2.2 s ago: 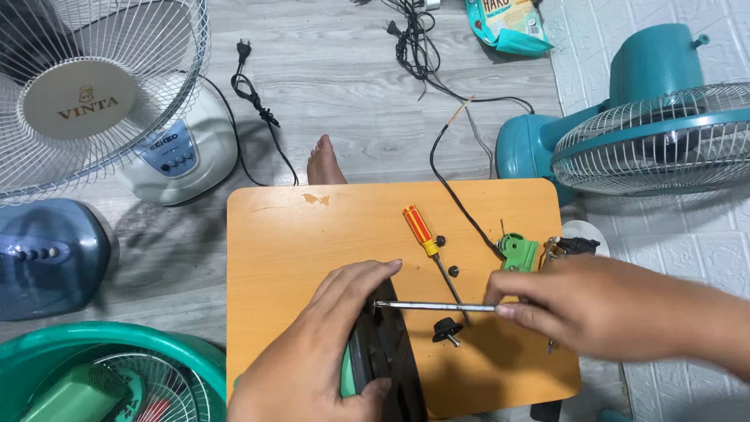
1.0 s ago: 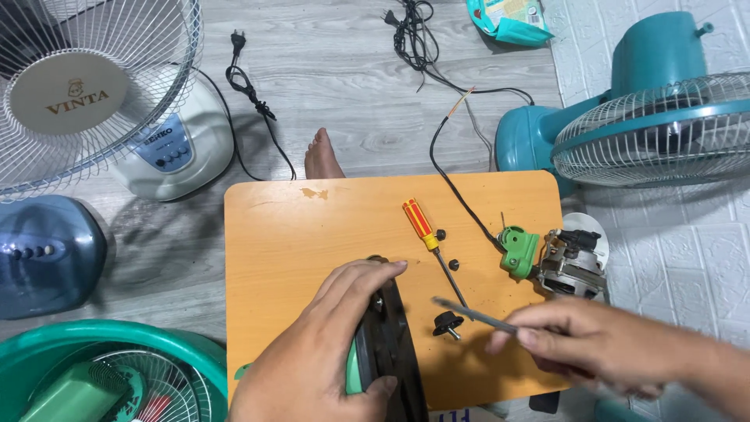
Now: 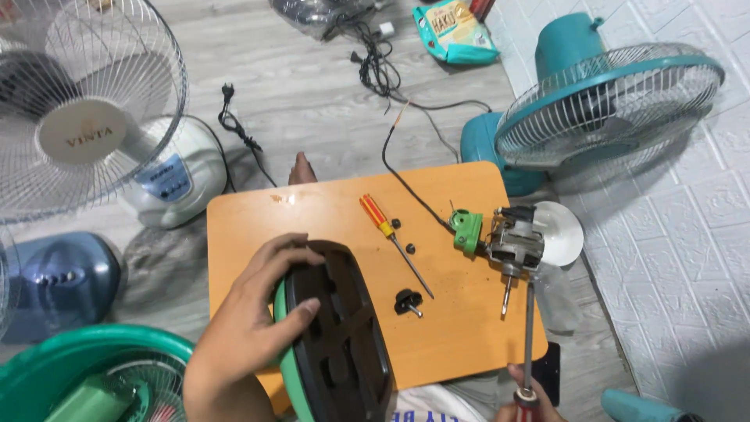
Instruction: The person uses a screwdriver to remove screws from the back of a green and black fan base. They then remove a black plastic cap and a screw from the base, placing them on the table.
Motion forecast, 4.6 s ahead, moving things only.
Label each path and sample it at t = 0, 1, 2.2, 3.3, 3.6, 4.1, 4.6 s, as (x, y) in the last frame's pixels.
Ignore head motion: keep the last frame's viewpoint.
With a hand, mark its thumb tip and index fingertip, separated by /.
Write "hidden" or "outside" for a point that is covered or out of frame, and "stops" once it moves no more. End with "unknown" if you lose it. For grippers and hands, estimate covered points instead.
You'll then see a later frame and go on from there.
green and black fan base: (335, 334) (338, 304) (341, 286) (348, 288) (346, 287) stops
screwdriver with American flag handle: hidden (514, 302) (456, 240) (456, 247) (456, 235) (447, 244) (458, 245)
left hand: (313, 311)/(320, 266) (307, 264)/(310, 240) (310, 262)/(307, 245) (310, 275)/(316, 235) (308, 274)/(317, 235) (302, 288)/(325, 226) (306, 289)/(325, 224)

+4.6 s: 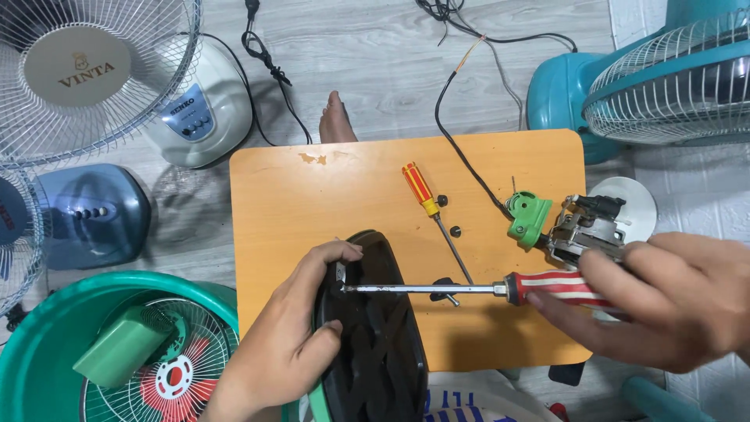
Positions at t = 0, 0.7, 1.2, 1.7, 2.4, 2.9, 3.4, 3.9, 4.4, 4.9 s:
green and black fan base: (370, 338) (370, 343) (352, 349) (347, 319) (345, 309) (345, 328) (344, 334) stops
screwdriver with American flag handle: (514, 288) (511, 264) (531, 285) (525, 276) (514, 295) (517, 258) (518, 247) (516, 260) (521, 252) (524, 268)
left hand: (328, 336)/(351, 253) (329, 337)/(351, 264) (338, 285)/(368, 255) (324, 257)/(369, 247) (317, 262)/(367, 225) (318, 269)/(367, 229) (316, 267)/(366, 233) (317, 267)/(367, 217) (319, 262)/(368, 212) (318, 259)/(365, 204)
right hand: (578, 284)/(533, 294) (566, 287)/(581, 239) (605, 333)/(702, 320) (582, 314)/(662, 302) (585, 335)/(646, 315) (604, 274)/(633, 229) (617, 270)/(649, 219) (625, 313)/(648, 300) (687, 284)/(665, 226) (634, 319)/(673, 315)

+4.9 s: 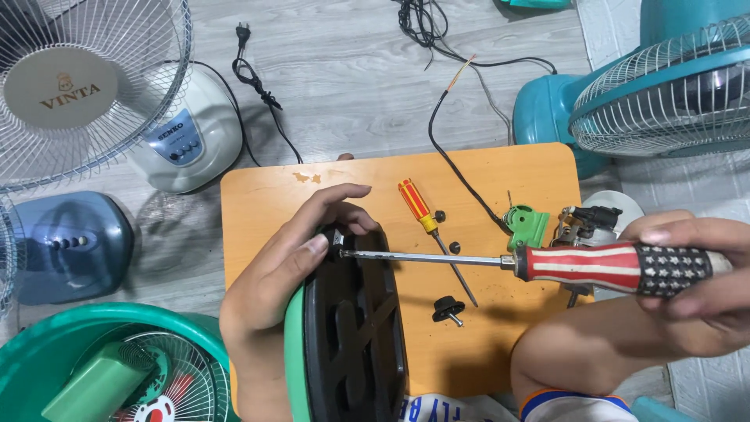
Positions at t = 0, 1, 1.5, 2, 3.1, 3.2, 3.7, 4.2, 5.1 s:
screwdriver with American flag handle: (524, 263) (524, 245) (532, 261) (534, 253) (529, 238) (530, 242) (528, 242) (530, 253) (527, 239)
left hand: (324, 246)/(367, 196) (322, 249)/(364, 215) (321, 249)/(364, 213) (319, 243)/(362, 208) (322, 241)/(361, 203) (321, 243)/(361, 203) (317, 240)/(353, 193) stops
right hand: (635, 305)/(674, 296) (656, 243)/(685, 207) (687, 298)/(716, 268) (640, 303)/(652, 296) (664, 258)/(672, 190) (656, 264)/(683, 228) (661, 276)/(686, 218) (628, 296)/(700, 283) (641, 270)/(715, 268)

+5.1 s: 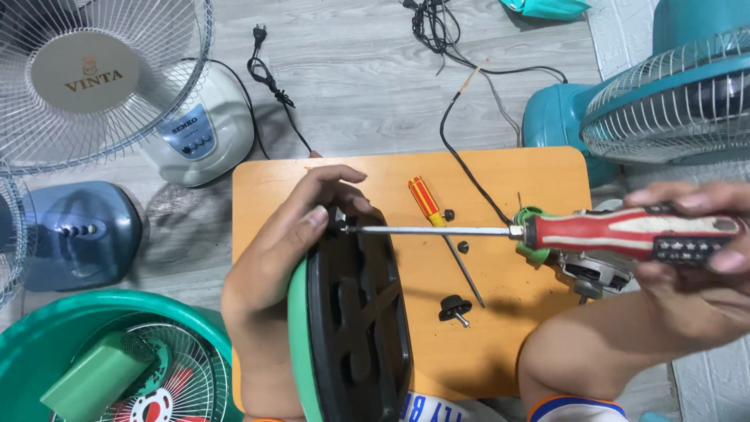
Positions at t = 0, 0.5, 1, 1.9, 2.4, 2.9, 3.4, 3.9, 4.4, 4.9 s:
green and black fan base: (350, 309) (351, 339) (355, 340) (349, 322) (368, 318) (356, 323) (353, 341) (362, 329) stops
screwdriver with American flag handle: (533, 232) (518, 234) (519, 233) (506, 224) (509, 218) (499, 222) (509, 234) (506, 229) (502, 228) (505, 222)
left hand: (325, 217)/(360, 177) (312, 208)/(356, 195) (312, 209)/(356, 200) (306, 191)/(351, 185) (317, 205)/(359, 194) (299, 201)/(349, 193) (298, 214)/(347, 199) (309, 211)/(352, 201) (306, 208)/(349, 200) (304, 205)/(347, 195)
right hand: (646, 263)/(719, 257) (610, 277)/(712, 263) (615, 276)/(686, 249) (592, 267)/(676, 247) (594, 247)/(647, 203) (592, 263)/(632, 198) (600, 276)/(698, 247) (605, 274)/(674, 249) (597, 276)/(644, 239) (599, 262)/(665, 224)

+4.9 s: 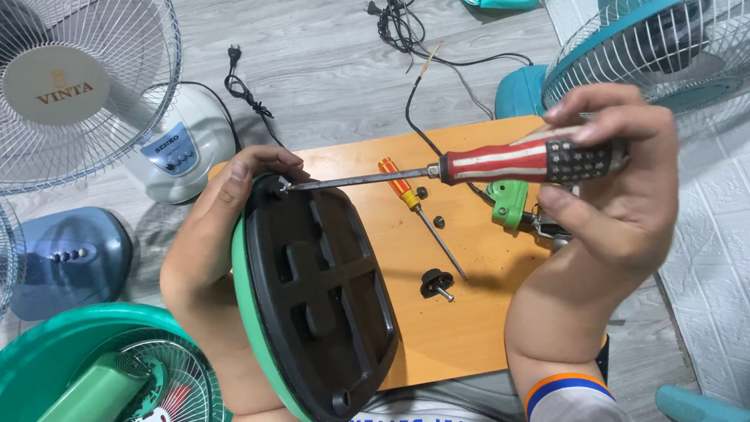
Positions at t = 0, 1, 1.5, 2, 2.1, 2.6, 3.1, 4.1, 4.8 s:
right hand: (547, 194)/(593, 135) (541, 201)/(605, 143) (544, 203)/(605, 137) (545, 197)/(602, 129) (544, 194)/(596, 129) (552, 165)/(582, 124) (552, 198)/(603, 114) (549, 165)/(575, 124) (550, 194)/(590, 137)

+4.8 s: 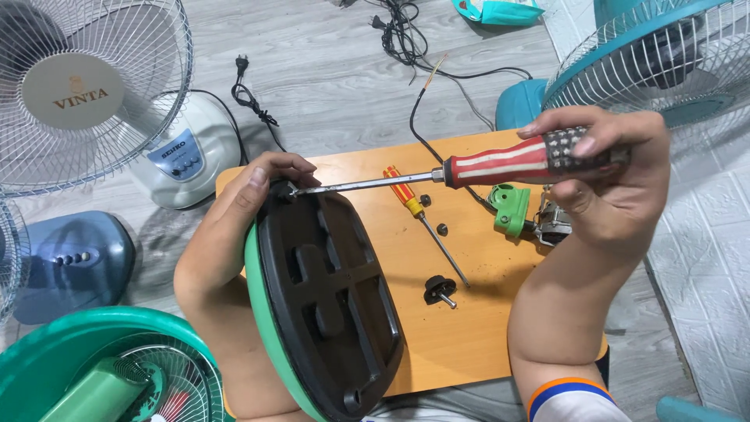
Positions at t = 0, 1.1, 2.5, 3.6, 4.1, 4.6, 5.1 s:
right hand: (555, 201)/(594, 146) (567, 188)/(569, 116) (530, 191)/(566, 124) (554, 185)/(605, 124) (539, 203)/(587, 127) (537, 186)/(575, 121) (539, 169)/(570, 119)

